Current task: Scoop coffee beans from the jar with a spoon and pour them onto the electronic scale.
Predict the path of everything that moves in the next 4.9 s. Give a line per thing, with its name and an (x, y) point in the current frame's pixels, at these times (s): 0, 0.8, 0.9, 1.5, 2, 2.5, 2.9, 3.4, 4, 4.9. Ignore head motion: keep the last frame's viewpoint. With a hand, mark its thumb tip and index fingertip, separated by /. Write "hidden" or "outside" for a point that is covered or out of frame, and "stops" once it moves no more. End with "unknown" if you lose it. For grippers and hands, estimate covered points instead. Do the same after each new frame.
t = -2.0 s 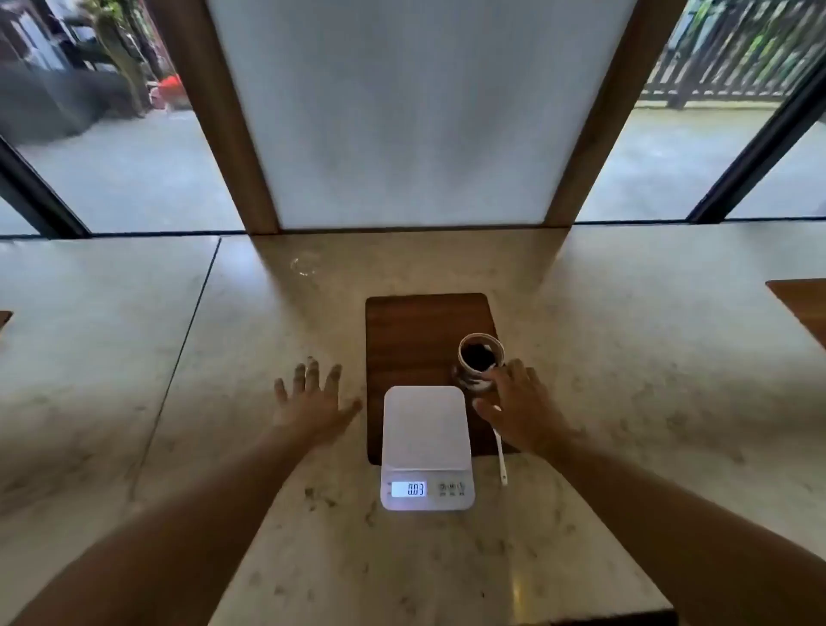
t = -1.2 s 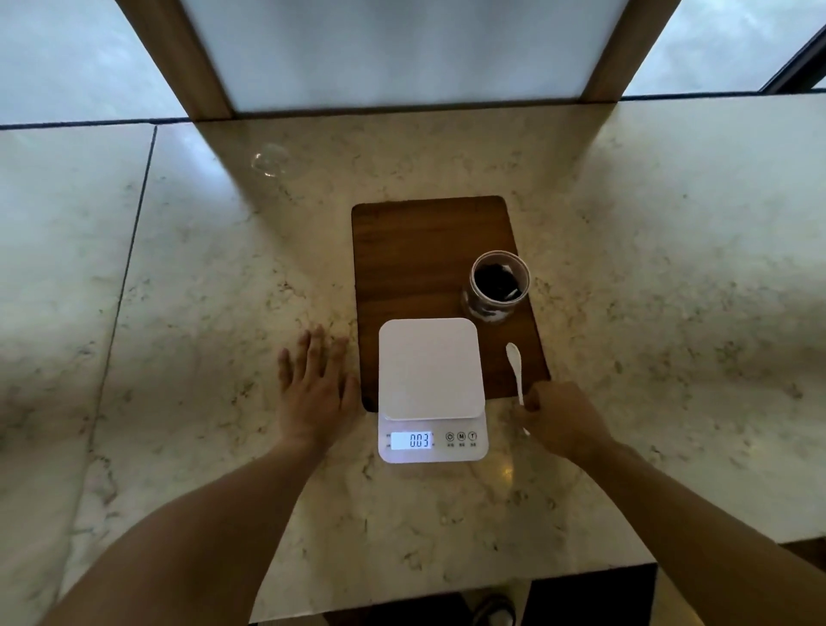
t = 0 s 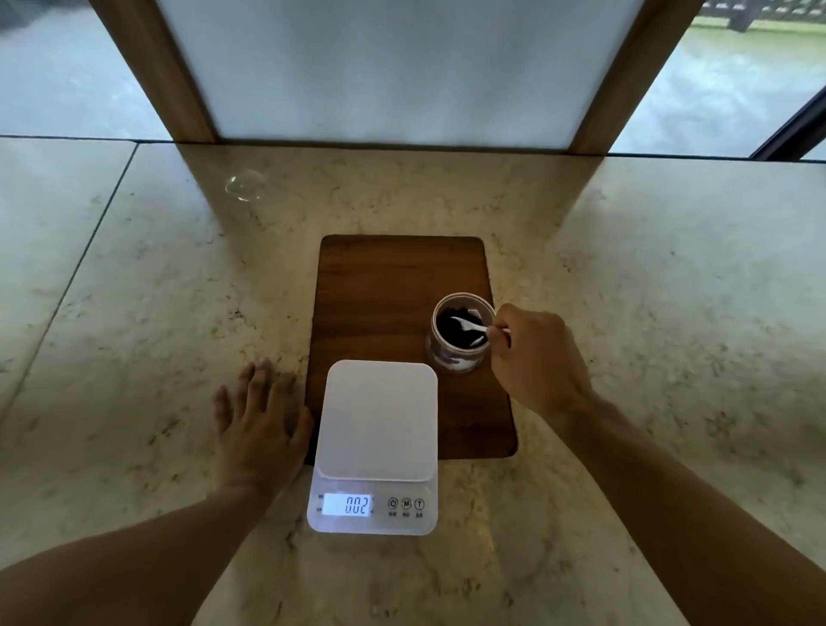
white plastic spoon: (485, 329) (498, 321) (497, 323) (488, 326) (484, 335) (485, 338) (481, 336) (483, 333) (492, 335) (437, 409)
spoonful of coffee beans: hidden hidden hidden hidden hidden hidden (451, 321) (450, 318) (458, 319) (399, 394)
right hand: (492, 323)/(495, 331) (513, 320)/(517, 333) (515, 318)/(517, 332) (506, 319)/(505, 327) (497, 328)/(491, 347) (499, 337)/(489, 344) (499, 341)/(491, 344) (504, 340)/(493, 348) (517, 339)/(503, 350) (463, 406)/(453, 422)

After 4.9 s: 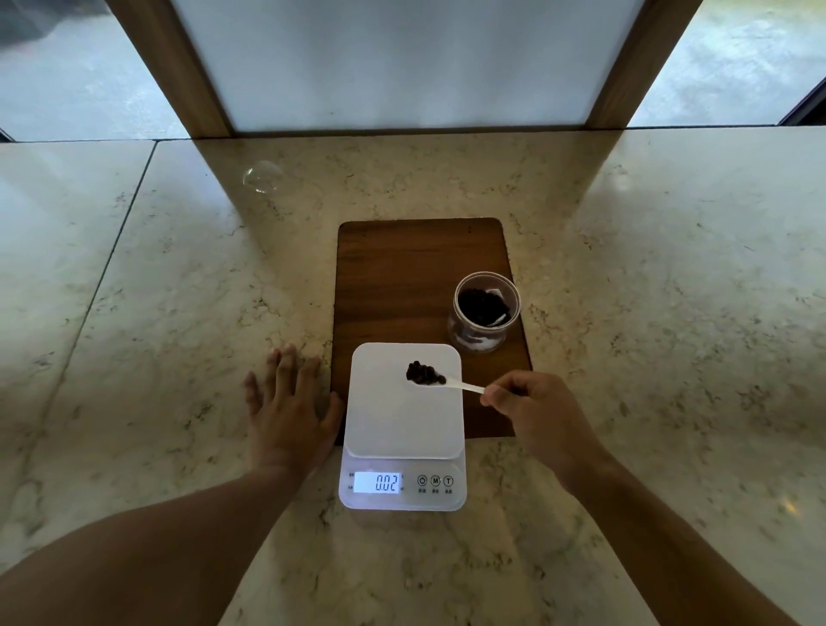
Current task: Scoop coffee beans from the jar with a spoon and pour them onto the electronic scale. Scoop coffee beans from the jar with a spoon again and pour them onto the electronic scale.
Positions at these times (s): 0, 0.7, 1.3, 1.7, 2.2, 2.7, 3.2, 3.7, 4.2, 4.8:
white plastic spoon: (463, 386) (448, 396) (454, 376) (509, 314) (508, 300) (500, 311) (511, 306) (507, 314) (513, 308) (503, 320)
spoonful of coffee beans: (423, 374) (409, 385) (399, 394) stops
right hand: (489, 384)/(479, 400) (469, 399)/(462, 408) (480, 386)/(470, 389) (536, 320)/(528, 330) (521, 304)/(524, 310) (513, 312)/(513, 315) (526, 309)/(530, 320) (520, 307)/(517, 317) (528, 304)/(526, 314) (514, 312)/(513, 337)

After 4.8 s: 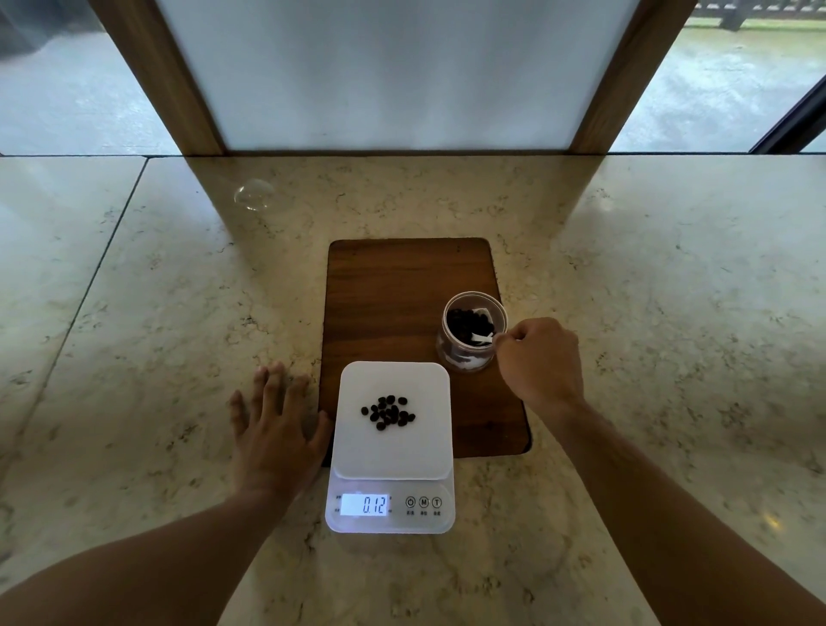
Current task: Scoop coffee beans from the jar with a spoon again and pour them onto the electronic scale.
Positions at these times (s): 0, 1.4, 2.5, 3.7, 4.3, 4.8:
white plastic spoon: (490, 339) (491, 333) (499, 335) (439, 412) (436, 403) (473, 414)
spoonful of coffee beans: hidden (462, 318) (466, 320) (403, 404) (396, 408) (396, 408)
right hand: (502, 332)/(501, 357) (509, 338)/(505, 352) (519, 340)/(512, 354) (462, 407)/(456, 421) (465, 407)/(456, 409) (499, 430)/(495, 426)

